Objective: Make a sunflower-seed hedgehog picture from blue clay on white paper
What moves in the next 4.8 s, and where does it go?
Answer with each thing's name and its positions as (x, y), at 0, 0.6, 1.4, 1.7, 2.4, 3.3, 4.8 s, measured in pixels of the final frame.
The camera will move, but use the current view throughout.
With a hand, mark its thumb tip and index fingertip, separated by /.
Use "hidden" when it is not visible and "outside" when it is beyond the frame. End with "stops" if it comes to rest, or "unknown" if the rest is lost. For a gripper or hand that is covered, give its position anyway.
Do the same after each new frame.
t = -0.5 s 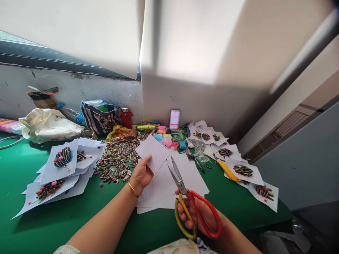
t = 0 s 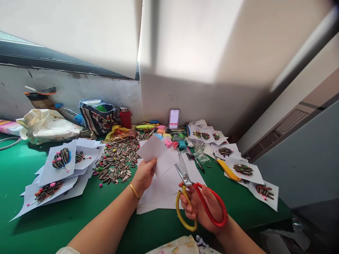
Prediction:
red and yellow handled scissors: (189, 185) (190, 185) (190, 182) (190, 181) (189, 180) (192, 178) (208, 182)
small white paper square: (156, 155) (158, 156) (163, 161) (164, 161) (166, 166) (173, 172) (169, 169)
left hand: (157, 158)/(157, 154) (156, 158)/(156, 154) (162, 163)/(163, 158) (162, 163)/(164, 159) (165, 167)/(167, 162) (171, 172)/(174, 170) (166, 170)/(167, 167)
right hand: (202, 184)/(181, 186) (203, 180)/(183, 187) (205, 177)/(183, 182) (206, 177)/(183, 182) (202, 176)/(182, 182) (201, 175)/(188, 188) (219, 192)/(210, 178)

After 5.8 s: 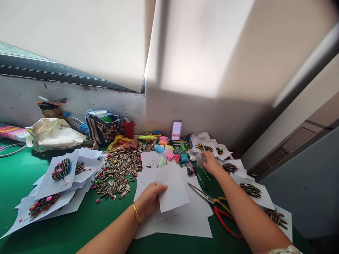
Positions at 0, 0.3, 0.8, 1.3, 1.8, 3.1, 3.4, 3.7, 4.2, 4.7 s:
small white paper square: (172, 187) (172, 187) (173, 187) (172, 187) (172, 188) (172, 187) (172, 186) (172, 186) (173, 185) (168, 178)
crumpled clear plastic wrapper: (198, 156) (198, 156) (211, 166) (206, 164) (202, 164) (182, 145) (193, 146) (229, 154) (253, 166) hidden
thin wooden stick: (204, 171) (204, 171) (207, 152) (200, 167) (202, 171) stops
left hand: (169, 186)/(170, 184) (169, 186)/(171, 183) (169, 187)/(171, 182) (169, 186)/(171, 183) (169, 187)/(171, 183) (169, 186)/(171, 183) (169, 186)/(171, 182) (170, 186)/(172, 183) (170, 185)/(171, 182) (166, 179)/(167, 177)
right hand: (205, 162)/(201, 154) (202, 165)/(197, 160) (208, 154)/(206, 153) (206, 163)/(203, 160) (205, 167)/(205, 167) (181, 146)/(182, 145) (190, 147)/(191, 148) (229, 158)/(229, 154) (247, 168)/(251, 162) (176, 177)/(176, 179)

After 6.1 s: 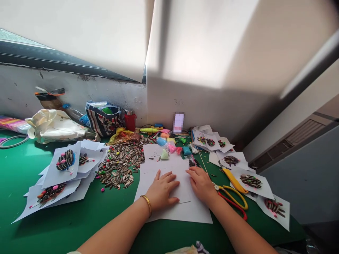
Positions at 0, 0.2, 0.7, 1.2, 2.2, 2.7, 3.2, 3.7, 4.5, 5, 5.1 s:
small white paper square: (177, 185) (178, 186) (178, 186) (178, 185) (178, 182) (171, 179) stops
black pen: (197, 164) (197, 164) (197, 164) (197, 164) (191, 164) (188, 161) (187, 165) (184, 181) (178, 185) stops
left hand: (178, 202)/(181, 184) (178, 199)/(179, 180) (178, 209)/(178, 181) (179, 205)/(178, 180) (180, 198)/(177, 177) (174, 182)/(176, 179) (165, 189)/(166, 173) (163, 187)/(166, 173) (161, 183)/(165, 173) stops
right hand: (193, 177)/(186, 171) (183, 177)/(174, 171) (182, 174)/(176, 169) (183, 172)/(176, 167) (188, 158)/(186, 151) (187, 159)/(184, 157) (181, 162)/(181, 164) (174, 183)/(173, 184) (170, 186)/(169, 188) stops

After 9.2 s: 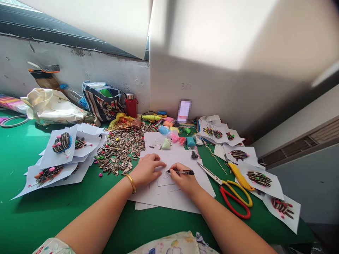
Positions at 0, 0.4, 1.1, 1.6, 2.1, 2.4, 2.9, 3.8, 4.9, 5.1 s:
black pen: (181, 171) (182, 171) (184, 172) (183, 171) (181, 171) (180, 171) (184, 168) (194, 174) (193, 171) (195, 169)
left hand: (160, 173)/(166, 166) (160, 172)/(166, 166) (160, 172)/(166, 166) (164, 178)/(167, 166) (163, 182)/(167, 165) stops
right hand: (172, 170)/(170, 172) (173, 169)/(172, 172) (175, 172)/(174, 175) (174, 169)/(172, 172) (172, 170)/(170, 172) (172, 170)/(169, 171) (177, 165)/(174, 165) (183, 172)/(181, 175) (185, 171)/(184, 174) (187, 170)/(185, 173)

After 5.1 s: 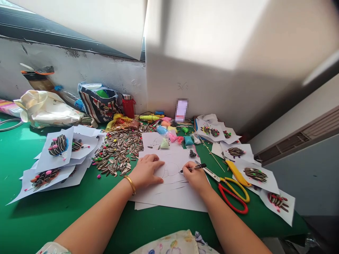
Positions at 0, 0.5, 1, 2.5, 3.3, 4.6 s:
black pen: (193, 168) (196, 167) (191, 167) (191, 166) (192, 166) (186, 172)
left hand: (163, 182)/(165, 163) (162, 181)/(165, 163) (160, 173)/(165, 164) (165, 182)/(167, 165) stops
right hand: (185, 169)/(184, 172) (186, 165)/(185, 168) (181, 164)/(180, 164) (184, 167)/(182, 168) (184, 166)/(182, 168) (177, 170)/(175, 172)

